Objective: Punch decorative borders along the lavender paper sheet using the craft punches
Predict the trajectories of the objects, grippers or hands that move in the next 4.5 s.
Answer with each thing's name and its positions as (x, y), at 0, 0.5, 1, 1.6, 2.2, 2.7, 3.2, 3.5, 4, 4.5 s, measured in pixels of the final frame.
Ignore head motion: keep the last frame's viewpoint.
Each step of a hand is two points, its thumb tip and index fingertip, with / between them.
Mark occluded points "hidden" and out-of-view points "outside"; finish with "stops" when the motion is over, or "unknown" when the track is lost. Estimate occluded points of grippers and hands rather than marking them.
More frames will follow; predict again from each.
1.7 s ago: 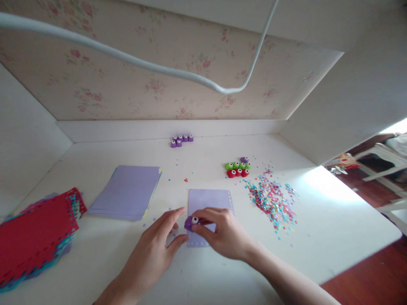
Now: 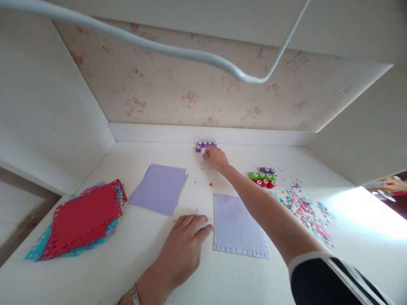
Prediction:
lavender paper sheet with punched border: (237, 225) (237, 225) (247, 232) (246, 239) (251, 266) (253, 271) (254, 268) (243, 245) (246, 247) (243, 243)
purple craft punch: (206, 155) (208, 214) (210, 216) (210, 218) (211, 219) (211, 219) (211, 220) (210, 220) (210, 221) (213, 224)
left hand: (199, 234)/(215, 228) (203, 223)/(204, 206) (207, 221)/(213, 210) (210, 223)/(214, 213) (211, 223)/(214, 214) (212, 222)/(213, 213) (211, 224)/(214, 215) (208, 223)/(211, 215) (207, 223)/(212, 217) (212, 229)/(217, 220)
right hand: (204, 154)/(204, 153) (211, 223)/(202, 213) (238, 205)/(235, 193) (240, 212)/(239, 203) (244, 215)/(241, 209) (247, 249)/(242, 231) (247, 239)/(240, 228) (238, 213)/(234, 216) (231, 213)/(227, 217) (230, 208)/(226, 212)

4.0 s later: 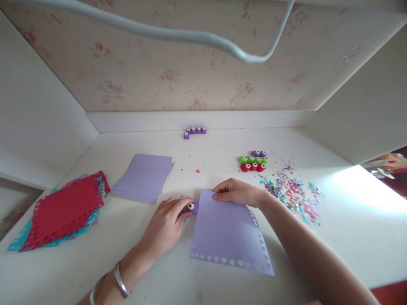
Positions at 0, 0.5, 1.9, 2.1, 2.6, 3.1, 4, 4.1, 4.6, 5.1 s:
lavender paper sheet with punched border: (228, 230) (225, 226) (221, 212) stops
purple craft punch: (192, 208) (195, 210) (198, 223) (197, 223) (199, 224) (197, 224) (199, 227) (200, 226) (199, 224) (200, 223)
left hand: (188, 209)/(193, 203) (194, 215)/(198, 206) (192, 227)/(202, 218) (194, 230)/(201, 216) (200, 218)/(204, 220) (201, 217)/(196, 225) (205, 219)/(198, 224) (205, 219)/(200, 224) (200, 228)/(205, 227) (202, 224)/(206, 227)
right hand: (213, 198)/(211, 202) (213, 194)/(210, 198) (218, 211)/(209, 200) stops

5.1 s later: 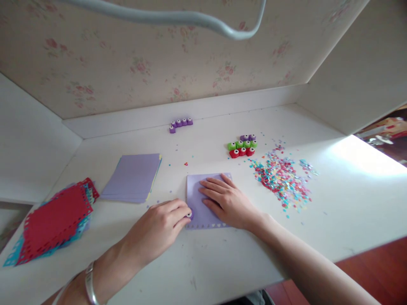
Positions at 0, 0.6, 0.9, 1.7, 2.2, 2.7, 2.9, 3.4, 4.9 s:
purple craft punch: (188, 215) (188, 214) (183, 215) (193, 204) (236, 136) (238, 139) stops
purple craft punch: (172, 130) (172, 130) (172, 130) (172, 130) (172, 130) (172, 130) (172, 130) (171, 131) (182, 195)
left hand: (188, 216)/(194, 218) (188, 217)/(194, 210) (182, 218)/(191, 211) (188, 210)/(190, 196) (189, 222)/(196, 222) (190, 225)/(196, 225) (192, 225)/(200, 222) (179, 213)/(185, 214) (180, 198)/(182, 190)
right hand: (207, 201)/(198, 192) (207, 200)/(198, 191) (206, 200)/(198, 191) (197, 212)/(185, 201) (235, 137)/(236, 136) (236, 131)/(237, 133) (212, 133)/(211, 132) (163, 135)/(166, 131) (214, 177)/(214, 179)

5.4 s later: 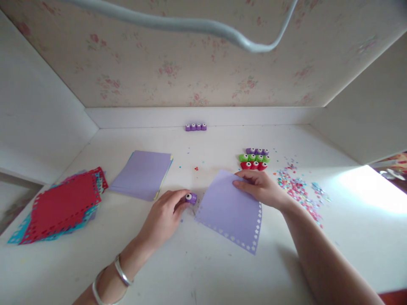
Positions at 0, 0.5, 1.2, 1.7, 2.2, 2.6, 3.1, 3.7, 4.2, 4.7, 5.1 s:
lavender paper sheet with punched border: (231, 210) (227, 219) (228, 216) (221, 220) (222, 211) stops
purple craft punch: (191, 198) (194, 202) (197, 207) (197, 211) (197, 213) (197, 214) (199, 215) (200, 215) (188, 210) (189, 215) (225, 160)
left hand: (186, 202)/(190, 193) (189, 205)/(194, 196) (194, 210)/(201, 203) (193, 214)/(201, 207) (193, 217)/(202, 209) (193, 217)/(201, 209) (202, 210)/(205, 208) (203, 209)/(199, 214) (190, 208)/(191, 208) (189, 219)/(191, 198) (186, 220)/(189, 204)
right hand: (234, 182)/(232, 185) (225, 190)/(218, 188) (224, 188)/(218, 184) (222, 210)/(210, 198) (222, 202)/(209, 192) (222, 202)/(208, 192) (222, 201)/(209, 193) (222, 201)/(210, 194) (222, 201)/(211, 193) (195, 222)/(183, 213) (231, 160)/(229, 159)

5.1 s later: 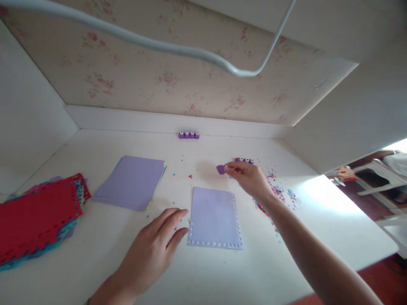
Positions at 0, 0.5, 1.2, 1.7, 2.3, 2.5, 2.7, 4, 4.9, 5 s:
lavender paper sheet with punched border: (214, 218) (214, 218) (214, 218) (214, 218) (214, 218) (214, 218) (214, 218) (219, 237) (214, 238) (213, 233)
purple craft punch: (221, 169) (233, 161) stops
purple craft punch: (197, 136) (197, 136) (197, 136) (198, 142) (178, 197) (176, 206) (176, 205) (185, 211) (189, 218) (188, 220)
left hand: (185, 230)/(189, 213) (176, 224)/(183, 215) (174, 229)/(179, 231) (177, 234)/(182, 238) (171, 216)/(176, 209) (171, 215)/(174, 203) (173, 212)/(175, 195) (182, 215)/(187, 204) (188, 224)/(194, 214) (187, 224)/(194, 215)
right hand: (225, 169)/(223, 168) (232, 158)/(234, 159) (191, 139)/(193, 133) (196, 144)/(197, 138) (179, 199)/(173, 189) (178, 214)/(168, 205) (206, 193)/(204, 180) (216, 203)/(215, 208) (214, 225)/(206, 215) (214, 223)/(204, 213)

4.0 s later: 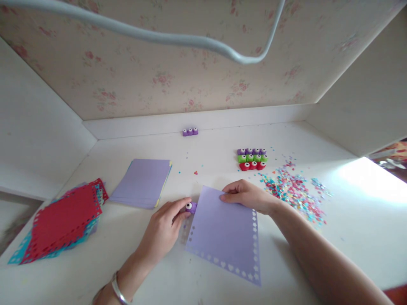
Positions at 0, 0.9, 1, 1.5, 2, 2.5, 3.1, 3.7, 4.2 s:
lavender paper sheet with punched border: (226, 233) (221, 234) (221, 229) (220, 220) stops
purple craft punch: (190, 208) (194, 214) (194, 216) (195, 219) (195, 220) (195, 220) (195, 219) (196, 220) (188, 218)
left hand: (186, 211)/(191, 200) (193, 221)/(198, 210) (192, 220)/(198, 211) (192, 224)/(199, 215) (193, 225)/(199, 215) (193, 224)/(199, 213) (199, 215)/(201, 220) (200, 217)/(196, 220) (192, 212)/(192, 218)
right hand: (220, 198)/(221, 204) (219, 221)/(211, 211) (219, 219)/(209, 209) (220, 210)/(208, 201) stops

